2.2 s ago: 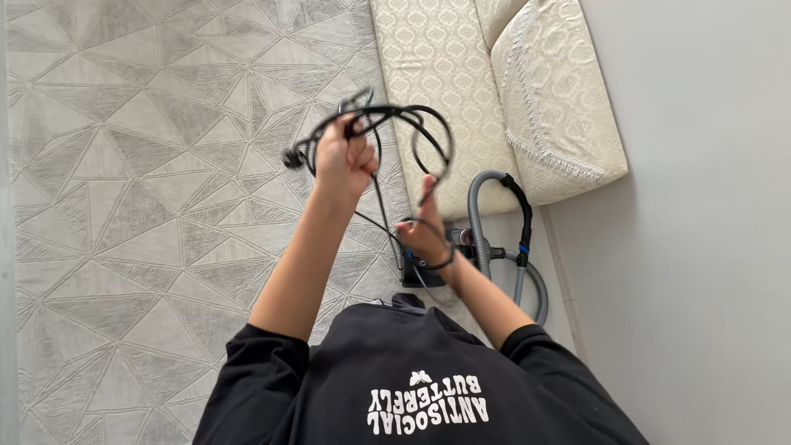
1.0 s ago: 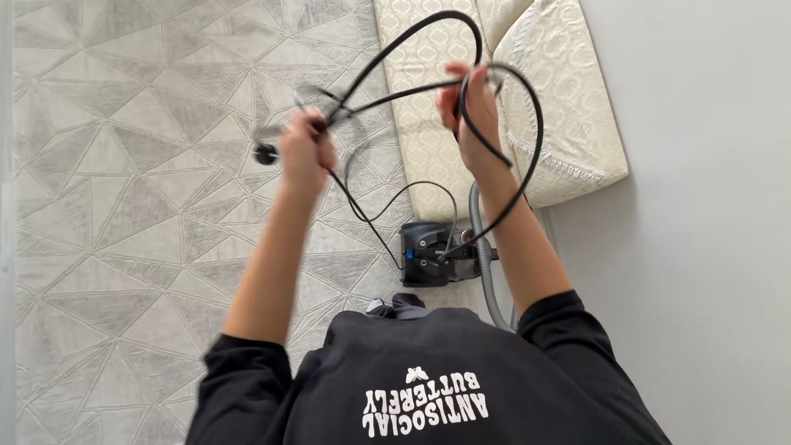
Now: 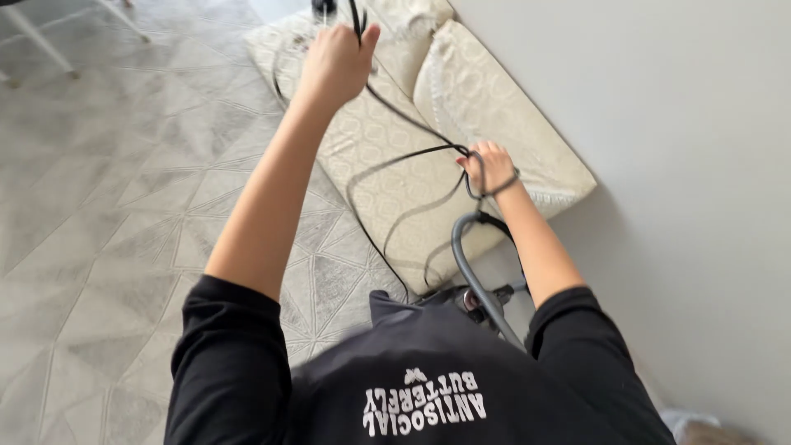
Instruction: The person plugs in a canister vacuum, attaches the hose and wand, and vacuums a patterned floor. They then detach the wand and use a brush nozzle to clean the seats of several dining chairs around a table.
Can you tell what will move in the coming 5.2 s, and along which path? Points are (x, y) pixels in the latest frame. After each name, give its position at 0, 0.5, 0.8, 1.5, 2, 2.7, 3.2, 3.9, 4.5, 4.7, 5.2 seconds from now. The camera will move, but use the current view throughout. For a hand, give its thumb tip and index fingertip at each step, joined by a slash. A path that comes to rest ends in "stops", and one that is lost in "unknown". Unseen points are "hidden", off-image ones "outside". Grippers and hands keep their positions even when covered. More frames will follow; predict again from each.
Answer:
black power cord with plug: (414, 136) (389, 4) outside outside outside outside (432, 191) stops
gray vacuum hose with black handle: (488, 222) (488, 222) (488, 222) (488, 222) (488, 222) (488, 222) (488, 222) (488, 222) (488, 222) (488, 222) (564, 250)
left hand: (374, 28)/(351, 66) outside outside outside outside outside outside (463, 280)/(476, 277) (468, 289)/(479, 283) (463, 284)/(485, 274) (469, 281)/(471, 274)
right hand: (457, 157)/(471, 155) (462, 161)/(469, 163) outside outside outside outside outside (472, 305)/(477, 306) (494, 312)/(496, 309) (507, 311)/(508, 309) (495, 316)/(495, 313)

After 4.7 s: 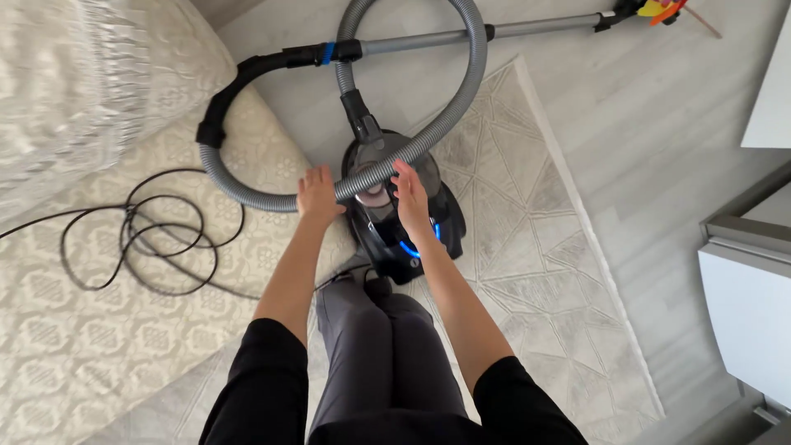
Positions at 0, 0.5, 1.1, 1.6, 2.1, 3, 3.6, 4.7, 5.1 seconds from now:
gray vacuum hose with black handle: (257, 66) (268, 64) (674, 145) (551, 292) outside outside outside outside outside
metal vacuum wand with black floor head: (494, 31) (494, 31) outside (661, 49) (626, 81) (542, 154) (510, 209) outside outside
black canister vacuum body: (402, 208) (402, 208) (402, 208) (402, 208) (402, 208) (402, 208) (402, 208) outside outside
left hand: (343, 211)/(324, 166) (341, 217)/(325, 199) unknown
right hand: (403, 174)/(396, 161) (405, 184)/(398, 179) (482, 194)/(409, 189) (530, 226)/(523, 239) (462, 405)/(508, 382) (592, 385)/(561, 375) outside outside outside

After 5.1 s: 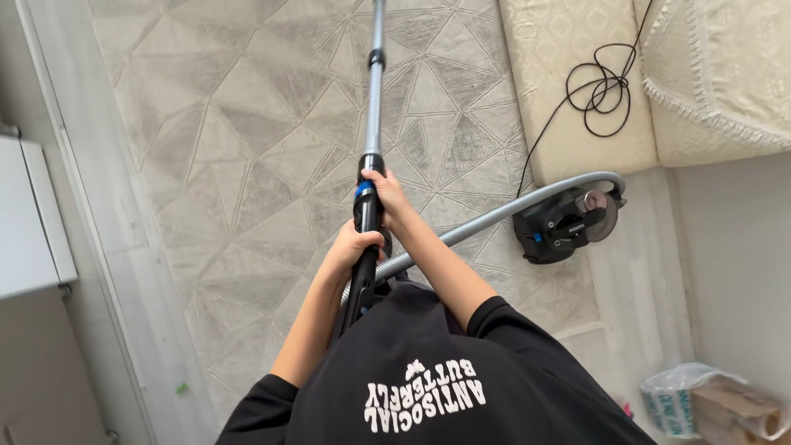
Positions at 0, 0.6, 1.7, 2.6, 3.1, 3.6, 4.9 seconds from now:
gray vacuum hose with black handle: (366, 241) (419, 223) (486, 202) (587, 221) (599, 234) (566, 256) (494, 19)
metal vacuum wand with black floor head: (377, 58) (472, 71) (483, 120) (539, 80) (548, 97) (527, 118) outside
left hand: (384, 242)/(373, 232) (435, 180)/(431, 180) (490, 207)/(487, 202) (587, 193)/(570, 201) (599, 196)/(590, 203) (569, 218)/(526, 212) outside
right hand: (363, 170)/(371, 168) (532, 232)/(531, 229) (530, 229)/(539, 223) (590, 240)/(584, 201) (594, 217)/(585, 196) (562, 237)/(555, 212) outside

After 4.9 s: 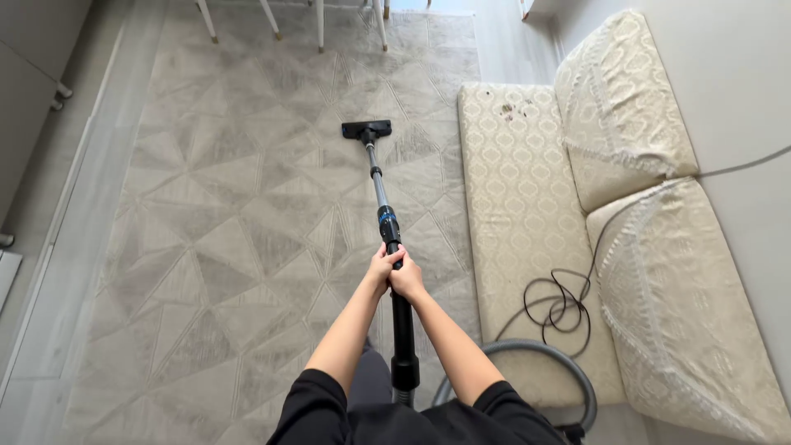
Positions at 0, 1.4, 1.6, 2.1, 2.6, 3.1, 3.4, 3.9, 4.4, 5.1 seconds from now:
gray vacuum hose with black handle: (399, 290) (366, 182) (369, 218) (380, 327) (376, 430) outside outside outside (263, 329) (298, 168)
metal vacuum wand with black floor head: (376, 172) (345, 71) (345, 99) (353, 195) (349, 279) (317, 360) (296, 382) (288, 317) (309, 184) (331, 57)
left hand: (405, 245)/(384, 238) (372, 153)/(359, 156) (376, 186)/(362, 185) (386, 280)/(370, 271) (381, 360)/(363, 343) outside/(331, 420) outside (283, 437)/(280, 407) (292, 291)/(290, 275) (320, 150)/(318, 150)
right hand: (381, 249)/(386, 224) (344, 134)/(350, 118) (345, 171)/(350, 150) (356, 299)/(363, 270) (352, 411)/(361, 370) outside outside outside (239, 299)/(256, 269) (278, 129)/(291, 114)

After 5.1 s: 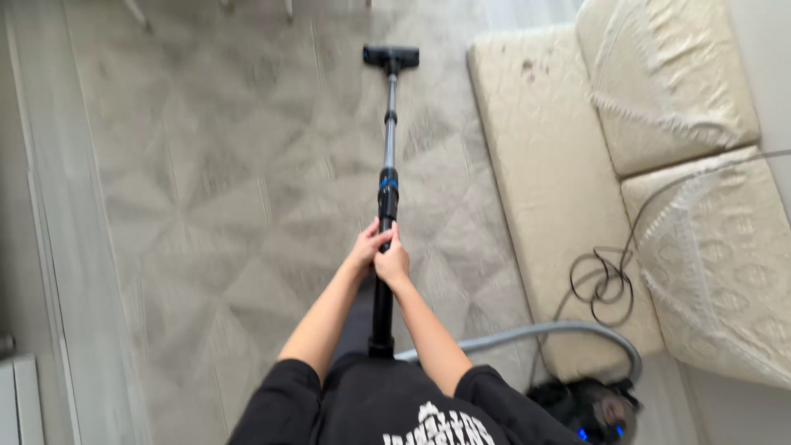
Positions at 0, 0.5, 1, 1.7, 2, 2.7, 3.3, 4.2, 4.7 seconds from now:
gray vacuum hose with black handle: (384, 272) (460, 128) (541, 88) outside outside outside outside (528, 2) (551, 30)
metal vacuum wand with black floor head: (391, 117) (397, 5) outside outside outside outside outside outside outside
dark gray dining chair with gold trim: (324, 5) (324, 5) (324, 5) (324, 5) (324, 5) outside outside (340, 76) (336, 76)
left hand: (392, 229)/(380, 218) (455, 71)/(443, 77) (522, 38)/(504, 56) outside outside outside outside (348, 100)/(353, 97) (350, 108)/(343, 97)
right hand: (368, 254)/(371, 220) (438, 86)/(440, 60) (522, 34)/(528, 17) outside outside outside outside outside (537, 4)/outside

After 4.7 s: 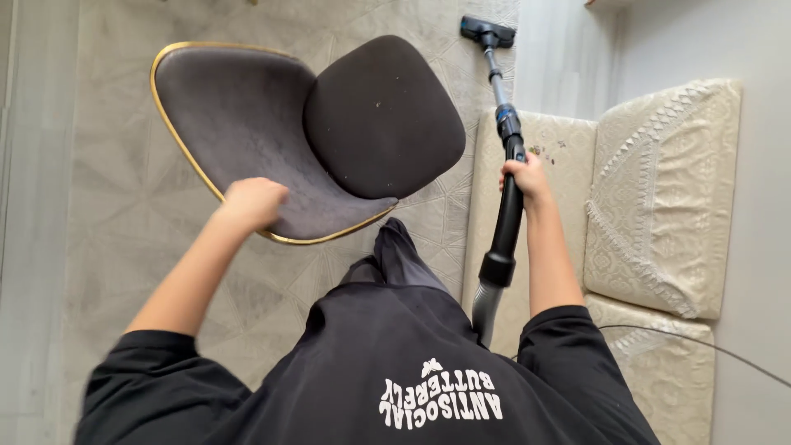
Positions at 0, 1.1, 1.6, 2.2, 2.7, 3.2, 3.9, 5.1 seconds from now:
gray vacuum hose with black handle: (512, 198) (638, 198) (599, 179) (719, 159) (770, 51) (697, 46) (523, 123) (464, 119)
metal vacuum wand with black floor head: (496, 77) (581, 45) (570, 44) (582, 20) (544, 46) (555, 81) (506, 187) (479, 212)
dark gray dining chair with gold trim: (307, 138) (338, 92) stops
left hand: (278, 220)/(275, 206) (599, 101)/(582, 124) (593, 111)/(580, 120) (631, 60)/(613, 73) (563, 107)/(545, 107) (588, 137)/(570, 130) (535, 218)/(519, 210) (482, 153)/(462, 174)
right hand: (505, 168)/(510, 157) (647, 143)/(649, 149) (594, 132)/(602, 139) (693, 110)/(706, 134) (731, 26)/(761, 12) (659, 32)/(671, 14) (480, 119)/(493, 100) (471, 137)/(461, 113)

